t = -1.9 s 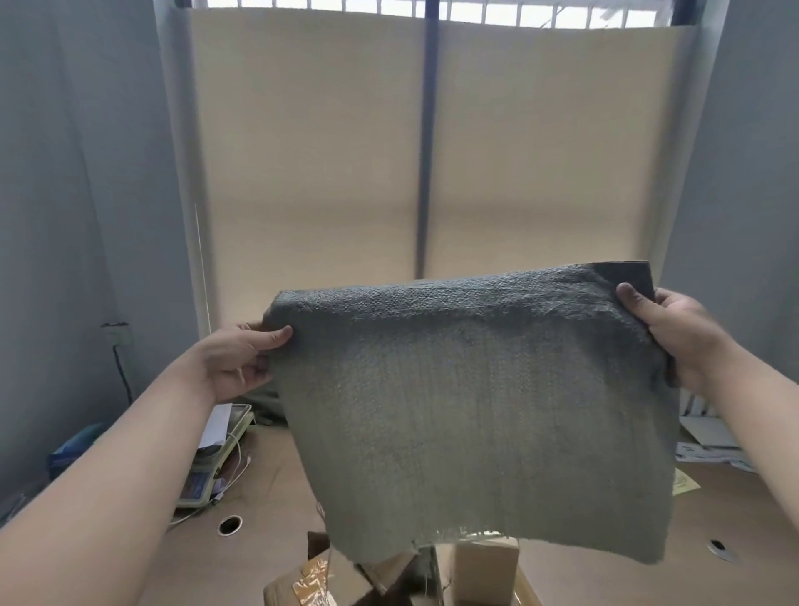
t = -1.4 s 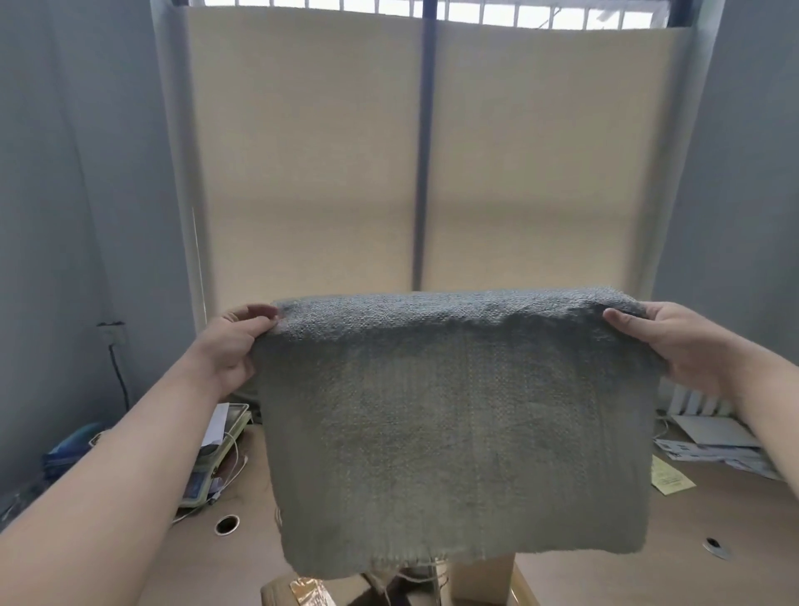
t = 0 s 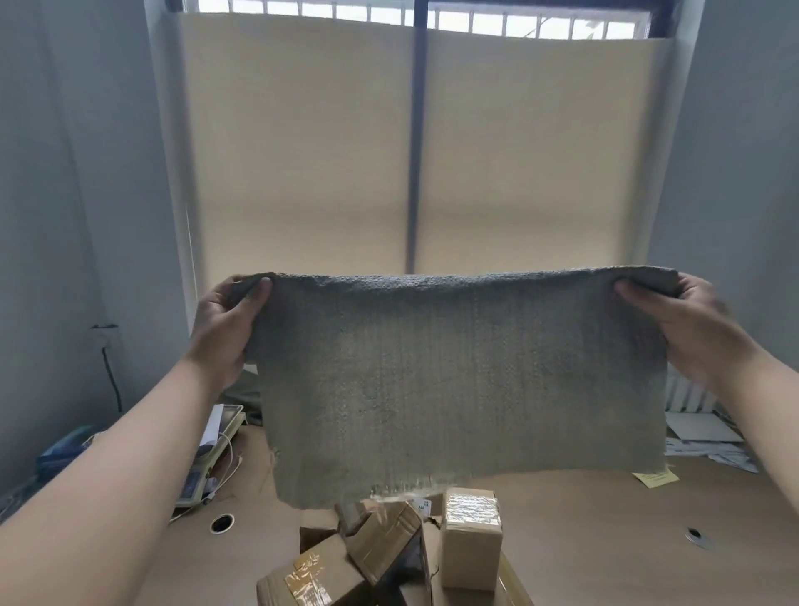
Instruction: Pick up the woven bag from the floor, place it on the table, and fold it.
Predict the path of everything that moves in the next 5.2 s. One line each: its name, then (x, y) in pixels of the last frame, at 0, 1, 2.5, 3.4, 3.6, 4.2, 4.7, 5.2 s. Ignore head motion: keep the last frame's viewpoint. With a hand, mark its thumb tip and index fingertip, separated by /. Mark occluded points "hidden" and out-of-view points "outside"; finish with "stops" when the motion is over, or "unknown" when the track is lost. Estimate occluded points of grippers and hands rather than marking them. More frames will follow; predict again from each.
gray-green woven bag: (459, 377) (477, 370) (463, 361) (459, 377) (451, 374) (462, 374) (529, 376) (589, 414)
left hand: (268, 281)/(273, 283) (306, 354)/(295, 321) (293, 363)/(305, 316) (294, 345)/(300, 317) (288, 344)/(298, 323) (297, 345)/(287, 352) (360, 349)/(359, 343) (441, 394)/(419, 384)
right hand: (620, 284)/(614, 275) (633, 302)/(626, 296) (633, 318)/(623, 312) (610, 349)/(597, 338) (611, 373)/(593, 337) (630, 329)/(621, 338) (727, 347)/(699, 362) (736, 437)/(748, 408)

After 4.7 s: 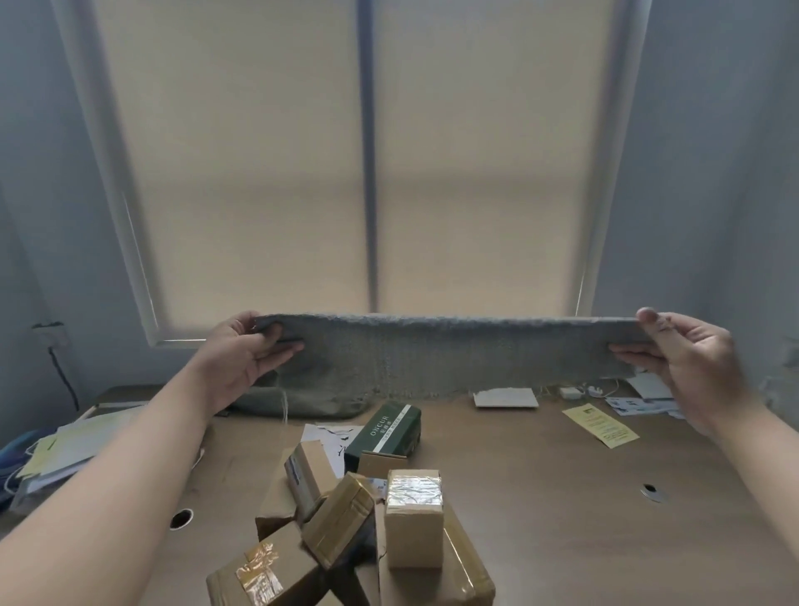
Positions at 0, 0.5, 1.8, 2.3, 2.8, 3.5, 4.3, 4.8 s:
gray-green woven bag: (452, 355) (527, 389) (655, 499) (694, 533) (715, 545) (711, 550) (710, 554) (696, 550)
left hand: (279, 336)/(273, 330) (373, 377)/(347, 369) (539, 398)/(544, 385) (605, 425)/(617, 420) (657, 484)/(655, 476) (689, 532)/(674, 504) (667, 510)/(641, 481) (671, 603)/(661, 588)
right hand: (650, 311)/(626, 329) (670, 402)/(681, 372) outside outside outside/(777, 578) outside/(735, 596) outside (720, 597)/(729, 568)

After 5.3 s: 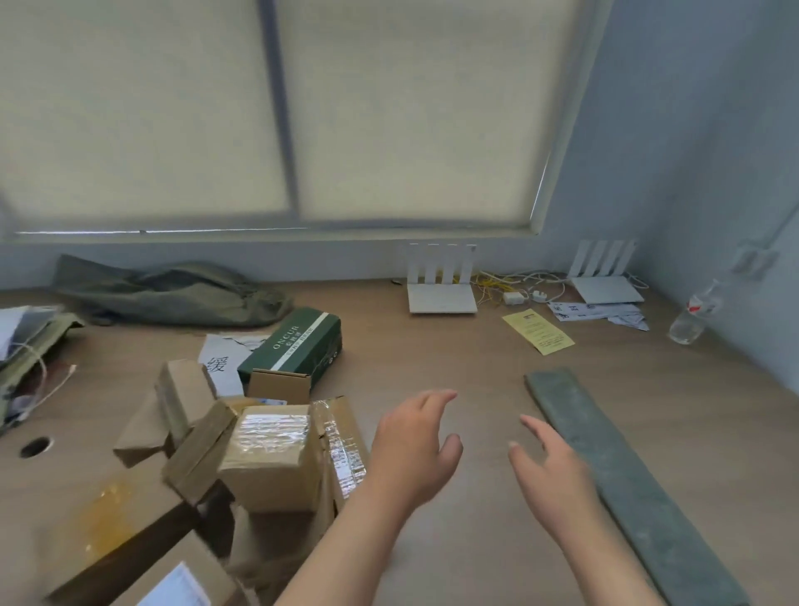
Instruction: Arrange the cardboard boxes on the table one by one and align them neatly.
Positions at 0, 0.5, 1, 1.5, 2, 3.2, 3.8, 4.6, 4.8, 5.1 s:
small cardboard box with white label: (272, 459) (272, 459) (267, 461) (278, 458) (267, 473) (403, 490) (518, 422) (507, 420) (505, 409) (506, 392)
left hand: (454, 431)/(452, 386) (200, 428)/(194, 367) (218, 462)/(204, 418) (226, 469)/(225, 458) (200, 483)/(217, 484) (349, 465)/(347, 457) (504, 428)/(495, 406) (515, 442)/(503, 411) (513, 425)/(498, 401) (511, 407)/(499, 387)
right hand: (510, 446)/(517, 415) (296, 433)/(313, 375) (264, 458)/(314, 400) (291, 438)/(288, 423) (284, 485)/(287, 469) (426, 547)/(433, 500) (548, 444)/(538, 438) (526, 432)/(517, 424) (522, 417)/(514, 411) (522, 400)/(514, 395)

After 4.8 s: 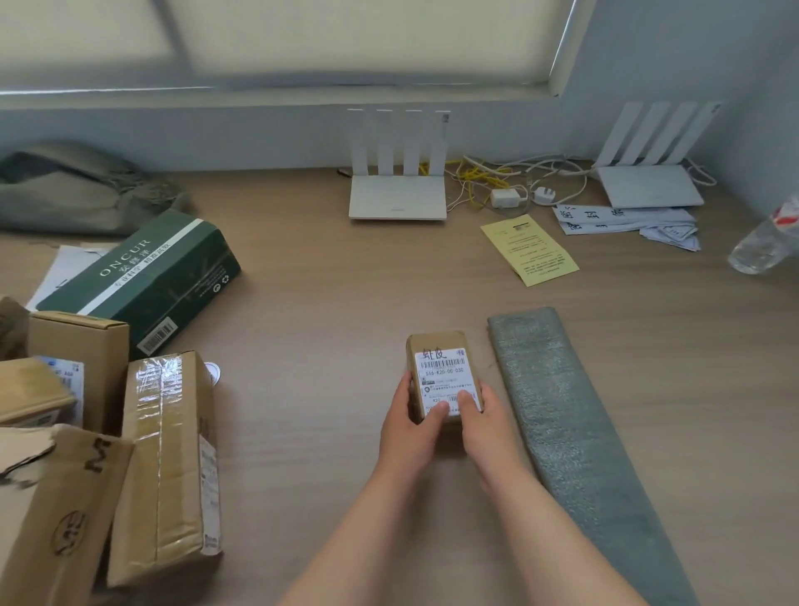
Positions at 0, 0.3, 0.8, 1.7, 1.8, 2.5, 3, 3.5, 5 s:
small cardboard box with white label: (443, 376) (452, 350) stops
torn cardboard box with handwritten number label: (52, 517) (52, 517) (52, 517) (52, 517) (52, 517) (39, 545) outside outside outside
left hand: (442, 409)/(427, 370) (446, 378)/(438, 345) (436, 391)/(400, 369) outside outside outside outside outside outside
right hand: (461, 394)/(453, 382) (468, 367)/(461, 356) (479, 359)/(500, 353) outside outside outside outside unknown

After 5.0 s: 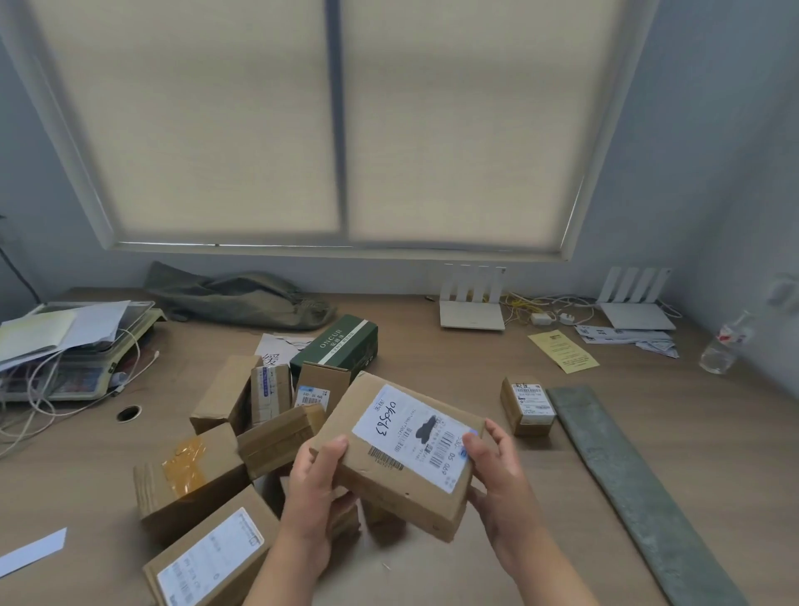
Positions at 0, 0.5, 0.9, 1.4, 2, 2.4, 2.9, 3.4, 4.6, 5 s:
torn cardboard box with handwritten number label: (399, 452) (441, 477) (490, 459) (548, 492) (557, 488) (547, 466) stops
cardboard box with orange-logo label: (212, 556) (212, 556) (212, 556) (212, 556) (212, 556) (212, 556) (212, 556) (212, 556) (225, 574) (214, 554)
left hand: (348, 438)/(347, 438) (398, 463)/(398, 436) (473, 468)/(450, 464) (552, 517)/(524, 491) (563, 514)/(542, 477) (556, 488)/(536, 457) (547, 466)/(514, 445) (420, 483)/(411, 454) (159, 584)/(136, 564) (155, 571)/(126, 554)
right hand: (459, 446)/(470, 422) (496, 458)/(472, 439) (511, 471)/(513, 444) (580, 492)/(572, 477) (590, 497)/(587, 475) (584, 471)/(582, 452) (586, 453)/(585, 430) (459, 472)/(453, 447) (233, 551)/(257, 517) (228, 523)/(248, 496)

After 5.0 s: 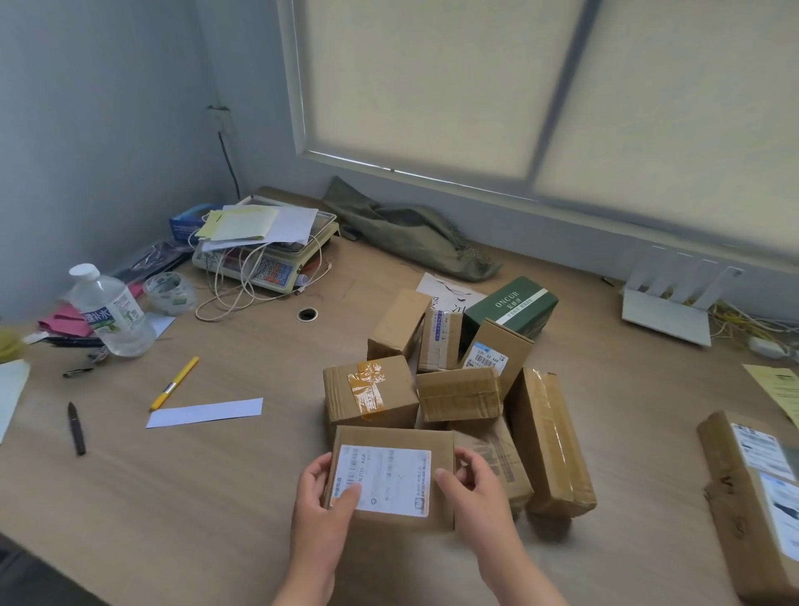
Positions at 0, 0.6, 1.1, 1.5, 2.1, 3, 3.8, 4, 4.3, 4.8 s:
cardboard box with orange-logo label: (391, 480) (465, 423) (603, 469) (768, 593) outside outside stops
left hand: (359, 482)/(336, 456) (487, 439)/(426, 381) (618, 491)/(593, 425) outside/(748, 532) outside outside/(782, 605) (555, 513)/(538, 474) (503, 489)/(491, 459) (478, 488)/(475, 463) (500, 512)/(499, 487)
right hand: (435, 470)/(448, 448) (508, 473)/(526, 446) (684, 536)/(645, 482) outside outside outside (643, 522)/(639, 493) (597, 494)/(594, 470) (544, 480)/(568, 459) (571, 488)/(600, 481)

